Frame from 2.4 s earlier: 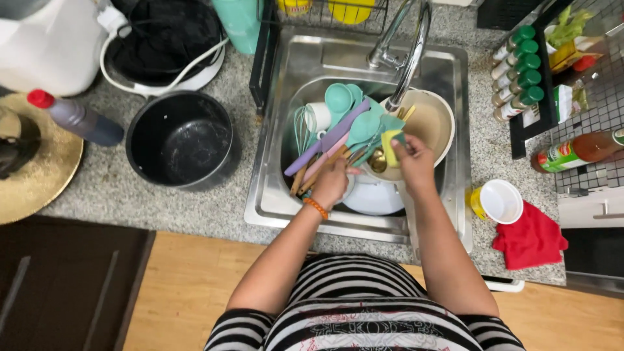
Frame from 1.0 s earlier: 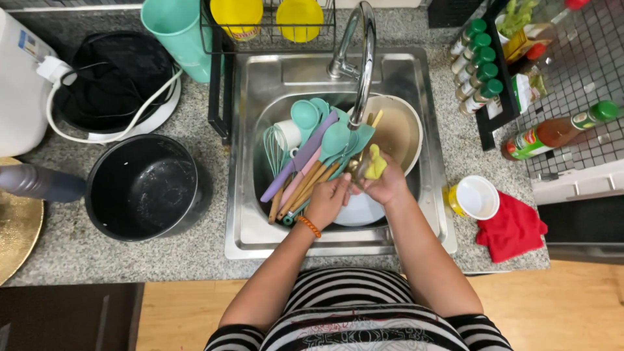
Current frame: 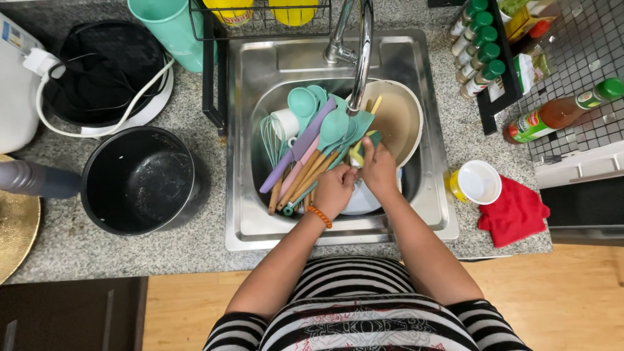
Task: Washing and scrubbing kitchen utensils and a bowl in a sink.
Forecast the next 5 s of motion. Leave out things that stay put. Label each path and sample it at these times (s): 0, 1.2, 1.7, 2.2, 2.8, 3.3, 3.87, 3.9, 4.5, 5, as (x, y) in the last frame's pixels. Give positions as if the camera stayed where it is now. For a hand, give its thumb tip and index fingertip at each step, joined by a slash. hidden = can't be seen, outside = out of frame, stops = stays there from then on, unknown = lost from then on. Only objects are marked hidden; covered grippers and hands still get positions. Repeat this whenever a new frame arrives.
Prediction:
yellow and green sponge: (365, 146) (374, 143) (348, 152) (340, 156) (336, 160) (331, 167) (326, 162) (326, 162) (336, 167) (346, 176)
silver metal spoon: (348, 173) (347, 164) (341, 169) (331, 164) hidden hidden (324, 158) (324, 158) (329, 147) (313, 149)
left hand: (355, 170)/(354, 178) (350, 164)/(356, 173) (343, 167)/(346, 169) (330, 162)/(331, 153) (324, 149)/(334, 158) (321, 147)/(323, 145) (310, 130)/(317, 135) (309, 129)/(317, 134) (328, 139)/(338, 141) (306, 131)/(317, 144)
right hand: (363, 139)/(364, 148) (392, 130)/(370, 133) (340, 160)/(340, 151) (338, 155)/(336, 146) (330, 154)/(338, 158) (327, 157)/(331, 165) (320, 158)/(327, 166) (320, 158)/(327, 165) (334, 155)/(335, 171) (343, 168)/(341, 182)

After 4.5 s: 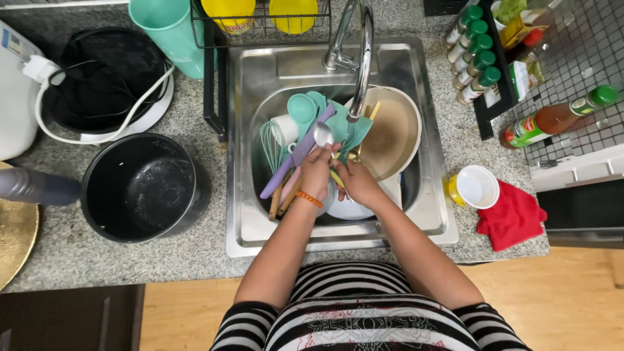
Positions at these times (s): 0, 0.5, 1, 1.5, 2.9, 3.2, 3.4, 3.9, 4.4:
yellow and green sponge: (336, 173) (346, 182) (362, 152) (368, 157) (358, 149) (360, 151) (360, 153) stops
silver metal spoon: (330, 153) (314, 155) (346, 166) (345, 175) (342, 171) (341, 168) (341, 166) (342, 187) (340, 190)
left hand: (328, 145)/(338, 147) (307, 137)/(318, 150) (349, 160)/(347, 172) (344, 172)/(346, 184) (338, 162)/(339, 165) (350, 168)/(344, 169) (339, 162)/(346, 169) (350, 172)/(351, 183) (349, 174)/(347, 185)
right hand: (334, 161)/(335, 177) (343, 174)/(341, 187) (349, 159)/(350, 147) (358, 153)/(363, 157) (365, 139)/(347, 142) (357, 143)/(352, 140) (359, 143)/(349, 144) (345, 149)/(347, 156) (355, 141)/(346, 148)

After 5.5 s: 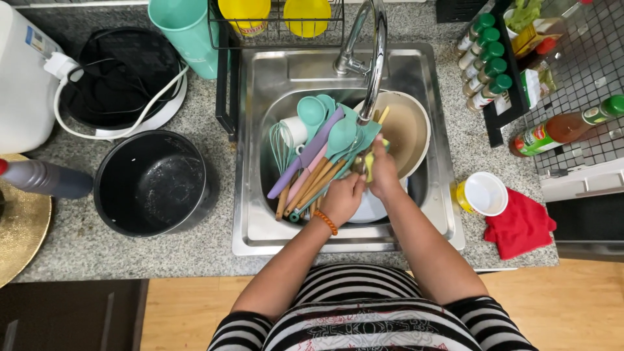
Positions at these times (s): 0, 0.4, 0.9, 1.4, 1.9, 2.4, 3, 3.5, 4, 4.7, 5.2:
yellow and green sponge: (372, 160) (360, 162) (366, 147) (346, 170) (369, 182) (445, 181) (499, 178) (500, 173) (483, 176) (489, 185) (489, 185)
silver metal spoon: (356, 174) (348, 159) (369, 183) (345, 180) (351, 170) (421, 169) (474, 177) (484, 173) (480, 171) (422, 172) (363, 162)
left hand: (364, 177)/(360, 186) (351, 168)/(353, 173) (361, 164)/(340, 142) (325, 153)/(343, 155) (339, 147)/(350, 144) (426, 167)/(419, 166) (479, 178)/(479, 173) (488, 169)/(484, 165) (485, 167)/(479, 168) (419, 148)/(425, 155) (362, 145)/(369, 148)
right hand: (375, 137)/(363, 149) (349, 157)/(344, 149) (361, 143)/(356, 151) (337, 170)/(338, 168) (358, 192)/(365, 181) (435, 176)/(472, 173) (495, 170)/(533, 176) (512, 180)/(532, 172) (495, 184)/(492, 180) (452, 155)/(453, 138) (366, 140)/(364, 130)

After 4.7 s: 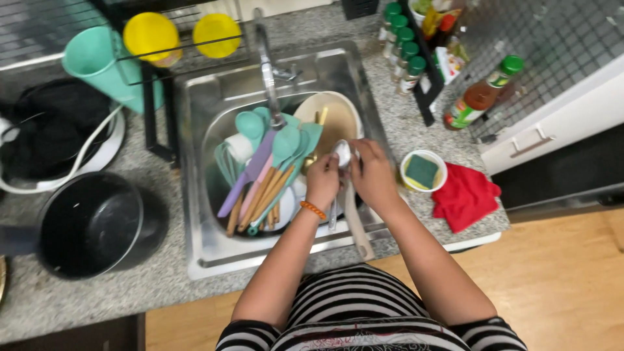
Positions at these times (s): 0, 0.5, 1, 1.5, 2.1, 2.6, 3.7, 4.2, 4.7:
silver metal spoon: (339, 177) (293, 177) (287, 170) (283, 171) (281, 172) (283, 170) (297, 177) (301, 174) (298, 170)
left hand: (336, 156)/(345, 160) (290, 162)/(297, 163) (282, 152)/(293, 167) (283, 163)/(291, 169) (280, 162)/(290, 176) (283, 165)/(288, 166) (291, 148)/(295, 139) (292, 149)/(299, 145) (296, 148)/(285, 159)
right hand: (356, 157)/(352, 142) (287, 157)/(285, 147) (285, 147)/(279, 144) (279, 155)/(272, 142) (276, 157)/(267, 141) (286, 155)/(277, 151) (294, 167)/(289, 169) stops

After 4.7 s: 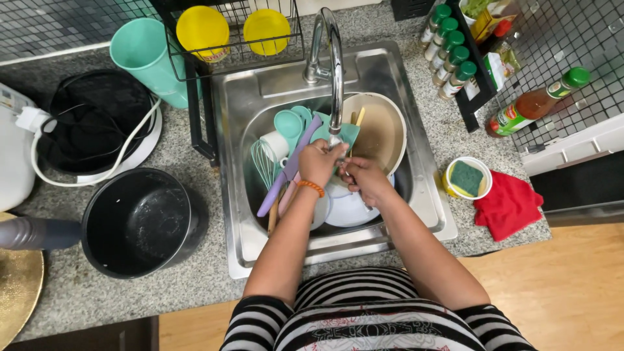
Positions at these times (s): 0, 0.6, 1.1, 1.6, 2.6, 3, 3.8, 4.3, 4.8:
silver metal spoon: (346, 169) (344, 173) (345, 174) (331, 151) (327, 143) (320, 141) (319, 135) (334, 159) (335, 178)
left hand: (346, 146)/(333, 157) (343, 153)/(339, 152) (337, 149)/(347, 146) (325, 146)/(323, 143) (323, 138)/(325, 139) (326, 145)/(327, 143) (331, 147)/(333, 149) (334, 176)/(339, 184) (335, 195)/(341, 203)
right hand: (344, 167)/(340, 167) (343, 172)/(336, 170) (341, 164)/(335, 165) (329, 147)/(325, 145) (331, 145)/(328, 147) (331, 148)/(332, 150) (345, 150)/(341, 152) (332, 149)/(327, 155) (331, 144)/(326, 139)

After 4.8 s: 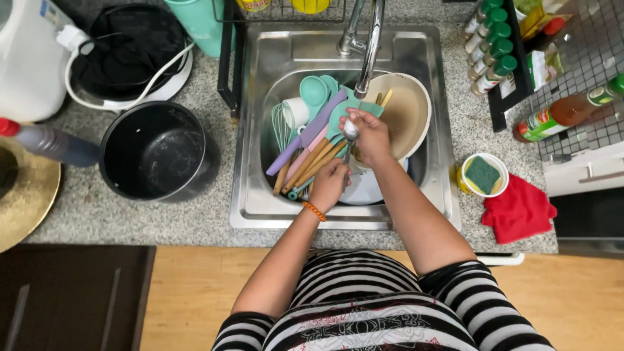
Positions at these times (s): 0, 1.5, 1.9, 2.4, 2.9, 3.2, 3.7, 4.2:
silver metal spoon: (348, 150) (349, 152) (350, 146) (345, 139) (347, 135) (342, 141) (349, 137) (349, 127)
left hand: (345, 166)/(349, 175) (354, 148)/(357, 147) (354, 137)/(359, 140) (346, 130)/(350, 136) (350, 136)/(353, 135) (345, 128)/(348, 138) (345, 125)/(357, 140) (356, 125)/(357, 128)
right hand: (352, 115)/(348, 110) (347, 125)/(344, 107) (362, 111)/(353, 113) (347, 118)/(346, 109) (348, 119)/(345, 108) (350, 108)/(339, 116) (364, 104)/(355, 114) (351, 112)/(346, 101)

